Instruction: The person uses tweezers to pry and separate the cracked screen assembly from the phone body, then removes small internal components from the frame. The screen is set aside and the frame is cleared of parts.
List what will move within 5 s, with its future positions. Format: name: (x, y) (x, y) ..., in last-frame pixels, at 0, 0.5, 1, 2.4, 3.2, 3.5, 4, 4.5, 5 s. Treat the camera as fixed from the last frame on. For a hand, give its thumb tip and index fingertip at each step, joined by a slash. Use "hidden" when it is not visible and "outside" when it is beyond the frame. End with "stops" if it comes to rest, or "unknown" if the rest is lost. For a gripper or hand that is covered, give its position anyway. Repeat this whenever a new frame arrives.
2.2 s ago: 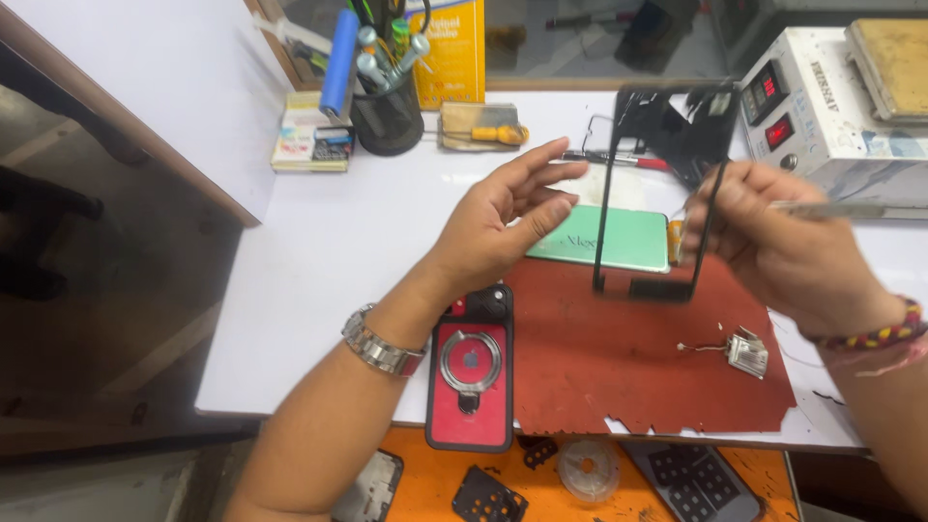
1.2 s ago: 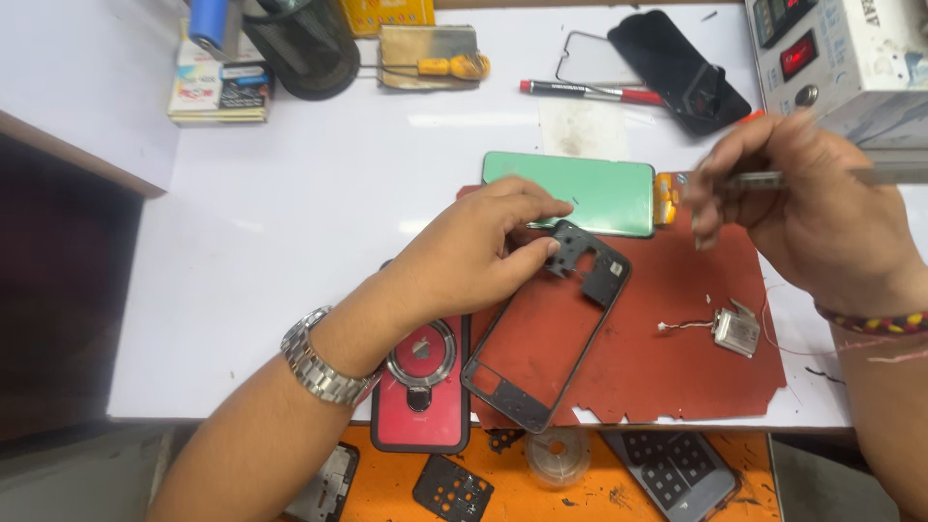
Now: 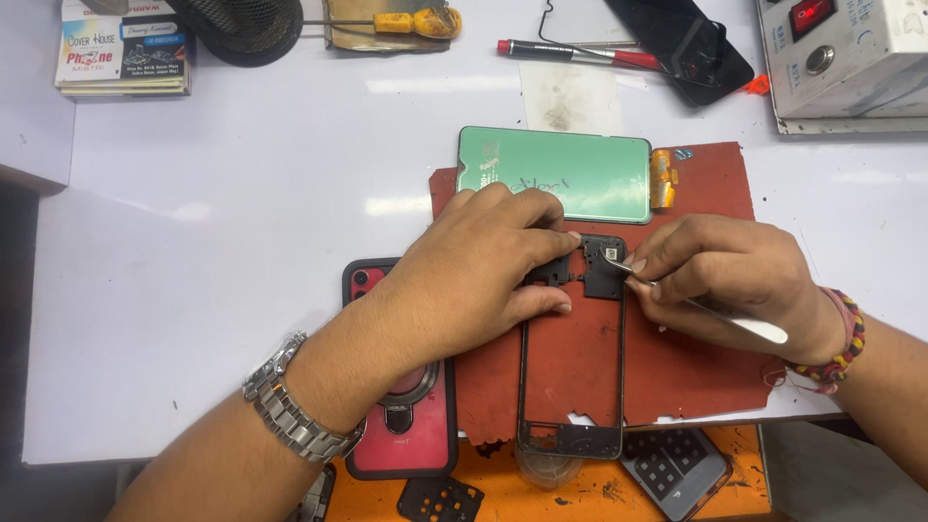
curved metal tweezers: (699, 303) (702, 293) (694, 304) (696, 278) (752, 255) (734, 217) (711, 220) (706, 209) (703, 220)
left hand: (571, 315)/(569, 248) (578, 309)/(571, 241) (572, 298)/(567, 242) (584, 265)/(576, 261) (576, 274)/(574, 273) (560, 280)/(552, 253) (563, 283)/(557, 243) (563, 282)/(556, 250) (563, 281)/(556, 251)
right hand: (637, 293)/(672, 295) (636, 282)/(671, 285) (628, 287)/(662, 293) (652, 287)/(663, 262) (675, 275)/(680, 246) (664, 235)/(677, 219) (645, 228)/(664, 218) (641, 229)/(651, 214) (635, 240)/(644, 223)

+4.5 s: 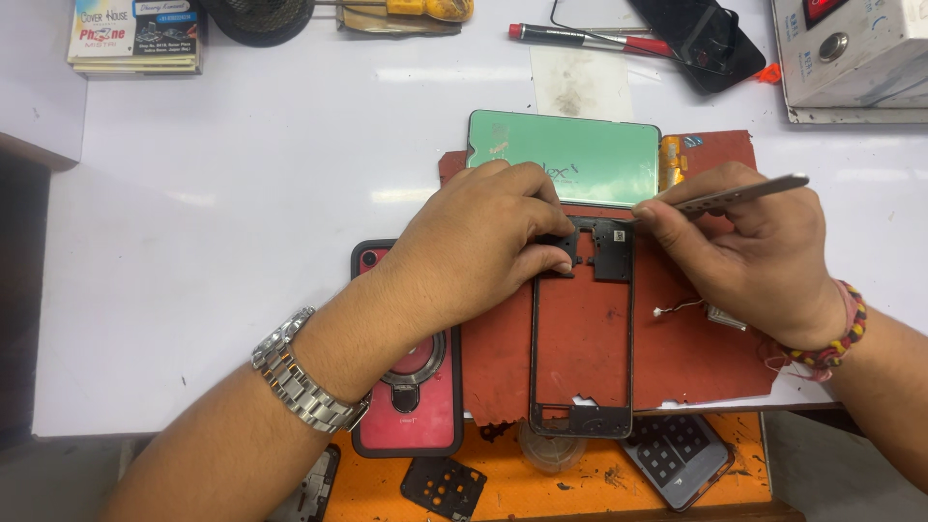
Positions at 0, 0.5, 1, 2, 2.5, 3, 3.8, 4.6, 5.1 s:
black phone midframe: (581, 326) (582, 325) (576, 323) (580, 323) (580, 323) (578, 323) (579, 323) (591, 284) (605, 311)
curved metal tweezers: (713, 200) (710, 210) (687, 236) (701, 239) (696, 231) (679, 232) (739, 215) (769, 165) (732, 196)
left hand: (569, 271)/(561, 239) (569, 270)/(562, 240) (564, 269)/(557, 230) (567, 272)/(570, 209) (567, 270)/(568, 211) (564, 268)/(563, 214) (561, 268)/(555, 229) (565, 275)/(558, 168) (577, 294)/(573, 221)
right hand: (647, 220)/(658, 204) (642, 230)/(651, 213) (644, 246)/(641, 224) (651, 257)/(643, 244) (646, 246)/(644, 228) (636, 243)/(633, 227) (674, 236)/(677, 224) (694, 171)/(702, 152) (667, 222)/(684, 206)

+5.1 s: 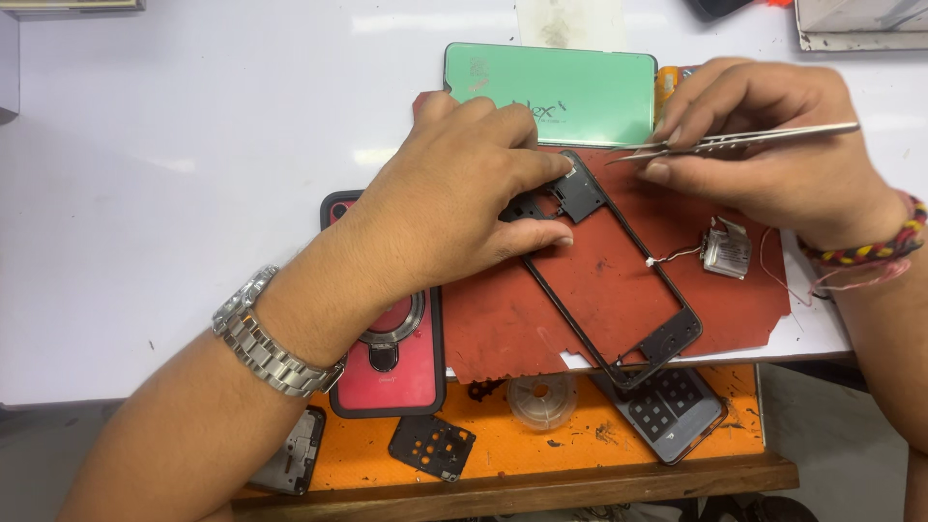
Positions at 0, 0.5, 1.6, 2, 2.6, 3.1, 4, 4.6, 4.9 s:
black phone midframe: (597, 267) (597, 268) (593, 271) (591, 273) (603, 266) (603, 267) (610, 265) (567, 149) (570, 163)
curved metal tweezers: (734, 141) (677, 152) (755, 209) (769, 238) (791, 183) (772, 220) (824, 310) (776, 158) (768, 133)
small silver battery with wires: (726, 251) (726, 251) (726, 251) (726, 251) (726, 251) (721, 236) (712, 210) hidden hidden
left hand: (568, 250)/(564, 174) (566, 248)/(557, 179) (559, 258)/(549, 179) (555, 261)/(545, 180) (516, 256)/(588, 198) (507, 260)/(583, 182) (558, 302)/(525, 189) (545, 246)/(553, 173) (541, 278)/(566, 207)
right hand: (664, 172)/(682, 154) (630, 171)/(642, 163) (693, 247)/(703, 236) (712, 284)/(735, 268) (717, 225)/(746, 215) (706, 265)/(746, 253) (812, 383)/(825, 349) (703, 202)/(727, 194) (690, 160)/(714, 148)

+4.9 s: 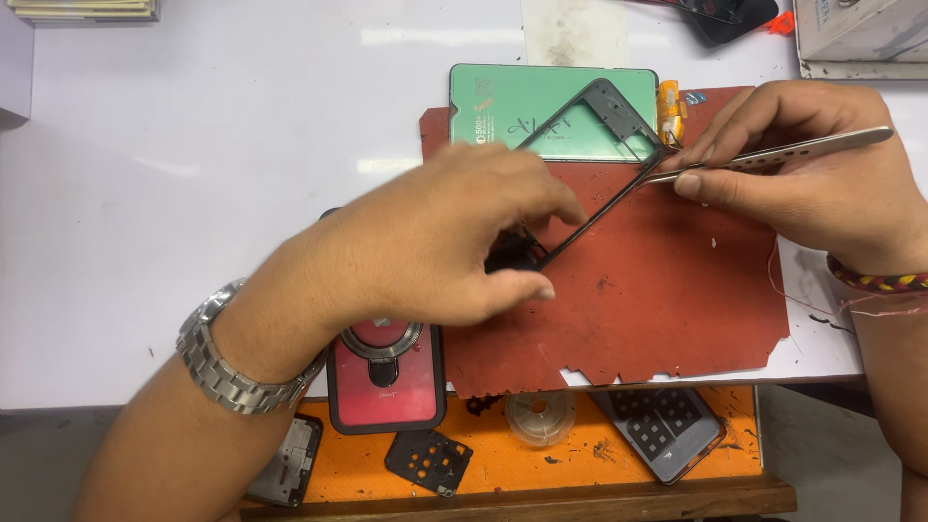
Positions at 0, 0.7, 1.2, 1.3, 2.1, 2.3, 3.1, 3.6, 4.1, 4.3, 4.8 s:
black phone midframe: (573, 180) (565, 212) (560, 287) (559, 286) (546, 286) (534, 290) stops
curved metal tweezers: (768, 155) (792, 147) (763, 150) (758, 136) (742, 145) (735, 145) (709, 136) (696, 138) (681, 160) (690, 149) (657, 222)
left hand: (541, 293)/(568, 223) (483, 326)/(541, 249) (570, 320)/(582, 266) (569, 267)/(589, 217) (566, 271)/(519, 256) (569, 276)/(531, 248) (541, 223)/(564, 218) (541, 217)/(567, 215) (541, 218)/(565, 216) (539, 217)/(563, 215) (533, 206)/(553, 205)
right hand: (691, 179)/(715, 168) (711, 153)/(744, 143) (699, 169)/(724, 135) (698, 158)/(719, 117) (684, 176)/(707, 160) (673, 172)/(696, 156) (655, 158)/(671, 144) (643, 159)/(662, 148) (632, 192)/(650, 185) (629, 195)/(645, 188) (614, 254)/(630, 240)

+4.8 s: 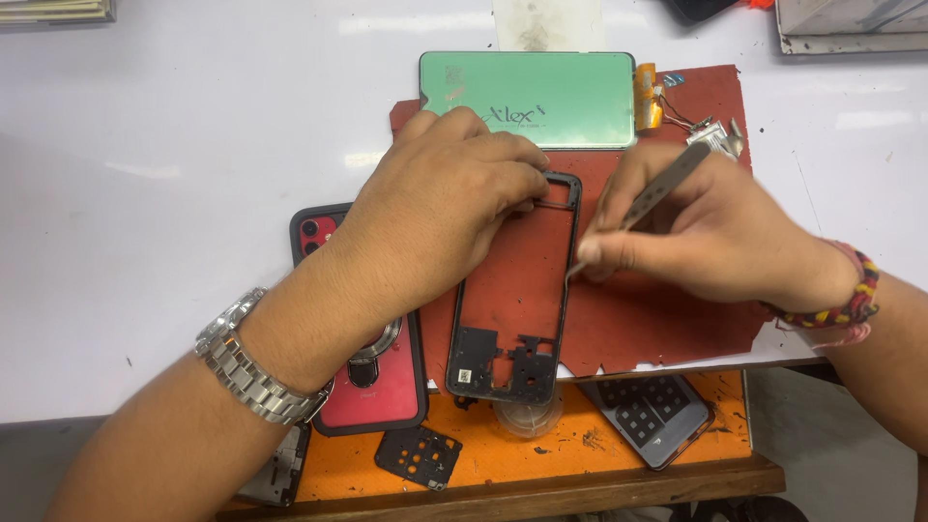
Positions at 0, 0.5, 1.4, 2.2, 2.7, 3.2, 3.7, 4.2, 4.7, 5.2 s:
black phone midframe: (515, 286) (510, 269) (503, 235) (503, 235) (502, 234) (506, 229) (501, 232) (526, 220) (533, 220) (535, 219)
curved metal tweezers: (641, 207) (633, 256) (648, 249) (633, 231) (633, 230) (638, 246) (635, 258) (646, 287) (636, 315) (640, 289)
left hand: (516, 196)/(537, 194) (507, 180)/(534, 176) (522, 360)/(560, 155) (521, 359)/(565, 151) (523, 357)/(560, 154) (539, 338)/(546, 141) (464, 347)/(550, 178) (497, 344)/(568, 170) (502, 344)/(577, 171) (507, 340)/(578, 170)
right hand: (599, 242)/(615, 227) (598, 295)/(613, 281) (600, 286)/(622, 272) (587, 272)/(608, 261) (594, 271)/(614, 258) (602, 296)/(617, 275) (628, 302)/(607, 281) (618, 327)/(615, 310) (602, 343)/(602, 329) (602, 327)/(601, 315)

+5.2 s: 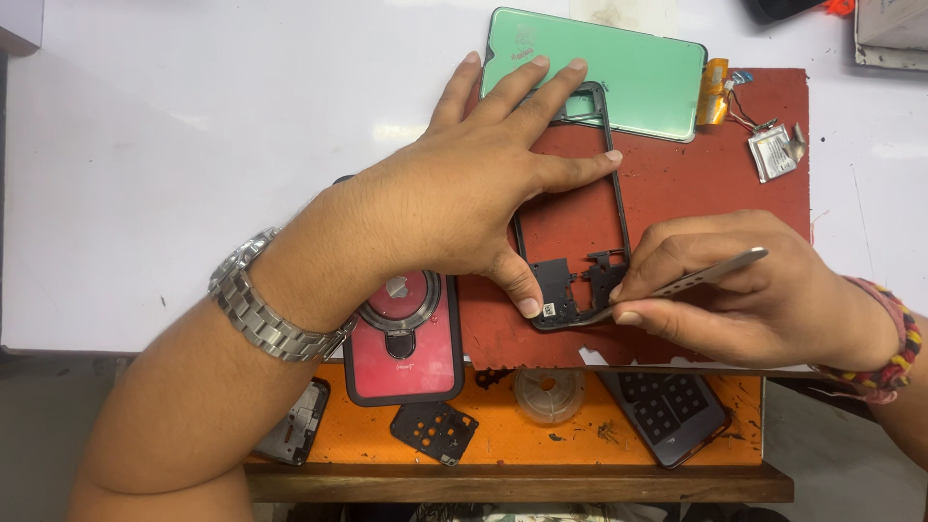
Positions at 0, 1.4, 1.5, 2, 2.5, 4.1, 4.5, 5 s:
black phone midframe: (570, 209) (567, 207) (565, 206) (567, 215) (581, 250) (596, 235) stops
curved metal tweezers: (671, 289) (701, 257) (705, 245) (788, 117) (764, 107) (706, 129) stops
left hand: (527, 327)/(619, 163) (519, 324)/(615, 162) (518, 323)/(613, 163) (520, 330)/(606, 163) (547, 335)/(609, 190) (583, 115)/(572, 99) (580, 115)/(572, 98) (572, 115)/(565, 99)
right hand: (628, 322)/(628, 310) (668, 301)/(661, 295) (675, 285)/(669, 281) (768, 119)/(743, 137) (718, 174)/(698, 146) outside (672, 17)/outside (715, 21)/outside

